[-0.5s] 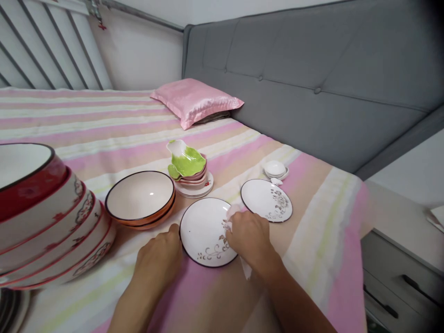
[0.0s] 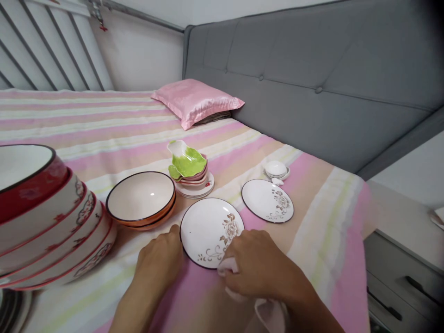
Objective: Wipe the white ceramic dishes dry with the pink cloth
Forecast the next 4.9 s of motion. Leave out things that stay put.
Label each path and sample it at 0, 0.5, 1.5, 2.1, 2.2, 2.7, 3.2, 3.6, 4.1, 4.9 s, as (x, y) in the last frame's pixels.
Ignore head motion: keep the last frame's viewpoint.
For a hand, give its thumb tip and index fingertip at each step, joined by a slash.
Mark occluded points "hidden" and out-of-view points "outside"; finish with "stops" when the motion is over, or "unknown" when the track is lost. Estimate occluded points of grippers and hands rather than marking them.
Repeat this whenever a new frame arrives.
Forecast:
pink cloth: (231, 273) (224, 200) (194, 212) (198, 253) (199, 260) (212, 299) (213, 215) (204, 211) (207, 207) (196, 213)
right hand: (230, 272)/(230, 268) (221, 208)/(221, 189) (197, 238)/(189, 214) (217, 258)/(199, 264) (221, 260)/(204, 269) (236, 273)/(223, 287) (225, 212)/(216, 201) (204, 228)/(201, 205) (209, 222)/(210, 199) (209, 229)/(196, 210)

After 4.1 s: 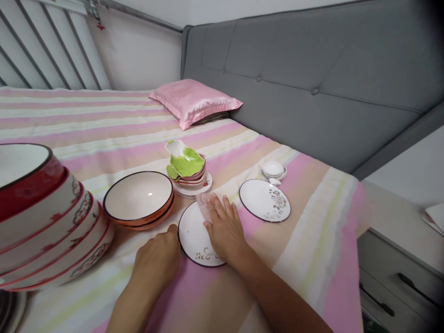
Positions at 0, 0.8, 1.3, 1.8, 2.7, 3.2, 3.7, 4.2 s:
pink cloth: (205, 206) (194, 213) (193, 245) (196, 248) (201, 259) (205, 285) (213, 228) (218, 204)
right hand: (207, 221)/(208, 199) (207, 228)/(194, 210) (212, 248)/(183, 247) (215, 251)/(190, 239) (220, 261)/(201, 251) (232, 274)/(207, 267) (226, 238)/(212, 219) (229, 212)/(221, 197)

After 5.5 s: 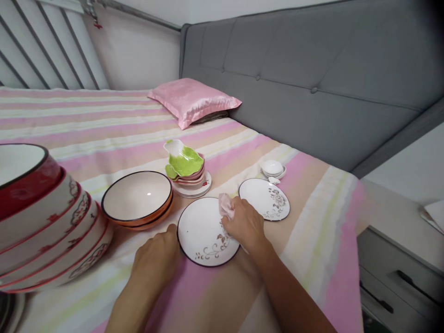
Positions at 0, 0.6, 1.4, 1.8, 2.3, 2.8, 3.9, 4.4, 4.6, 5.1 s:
pink cloth: (227, 207) (216, 203) (231, 204) (223, 207) (227, 211) (211, 205) (195, 245) (197, 240) (209, 213) (212, 209)
right hand: (227, 216)/(231, 207) (223, 214)/(211, 199) (235, 209)/(226, 196) (231, 214)/(219, 200) (233, 213)/(224, 209) (213, 217)/(210, 198) (206, 248)/(176, 246) (209, 242)/(186, 244) (217, 221)/(202, 211) (211, 221)/(207, 203)

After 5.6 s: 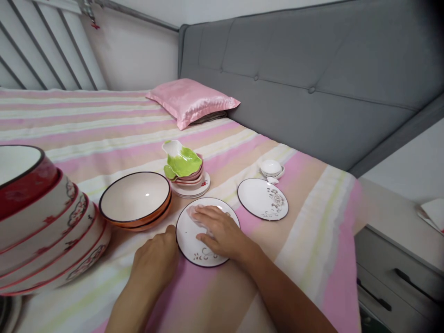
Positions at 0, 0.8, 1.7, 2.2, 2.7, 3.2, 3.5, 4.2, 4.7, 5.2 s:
pink cloth: (197, 216) (201, 247) (219, 215) (228, 231) (229, 259) (198, 240) (200, 230) (221, 232) (219, 251) (215, 215)
right hand: (198, 237)/(191, 215) (207, 252)/(192, 258) (218, 215)/(212, 207) (226, 222)/(221, 218) (217, 255)/(212, 255) (195, 242)/(183, 241) (197, 225)/(185, 222) (220, 221)/(213, 213) (210, 238)/(204, 238) (211, 215)/(215, 194)

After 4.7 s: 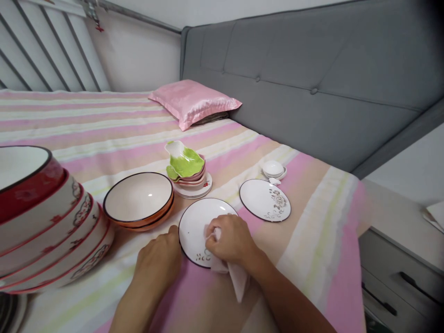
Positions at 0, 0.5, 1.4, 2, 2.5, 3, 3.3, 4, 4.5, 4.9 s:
pink cloth: (222, 252) (217, 215) (195, 233) (202, 261) (217, 235) (227, 206) (231, 214) (229, 206) (230, 220) (236, 242)
right hand: (213, 238)/(206, 239) (213, 216)/(217, 194) (198, 251)/(182, 236) (219, 268)/(198, 274) (223, 241)/(213, 233) (227, 210)/(223, 193) (232, 214)/(230, 201) (231, 210)/(223, 195) (231, 220)/(227, 211) (227, 238)/(226, 235)

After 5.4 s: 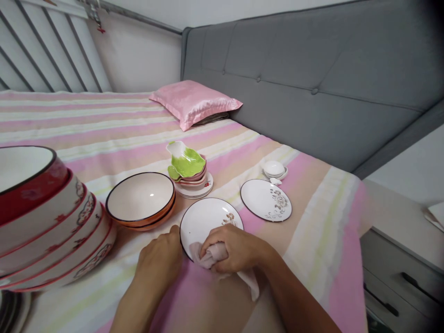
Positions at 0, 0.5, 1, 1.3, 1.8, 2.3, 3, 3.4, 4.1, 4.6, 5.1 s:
pink cloth: (216, 257) (201, 251) (198, 239) (200, 228) (211, 215) (225, 230) (229, 257) (223, 284) (212, 215) (199, 219) (198, 245)
right hand: (216, 271)/(200, 261) (194, 263)/(184, 251) (199, 240)/(187, 234) (204, 231)/(191, 219) (213, 220)/(206, 206) (225, 220)/(225, 214) (216, 242)/(220, 246) (208, 280)/(215, 276) (206, 225)/(210, 202) (198, 233)/(192, 223) (210, 254)/(203, 254)

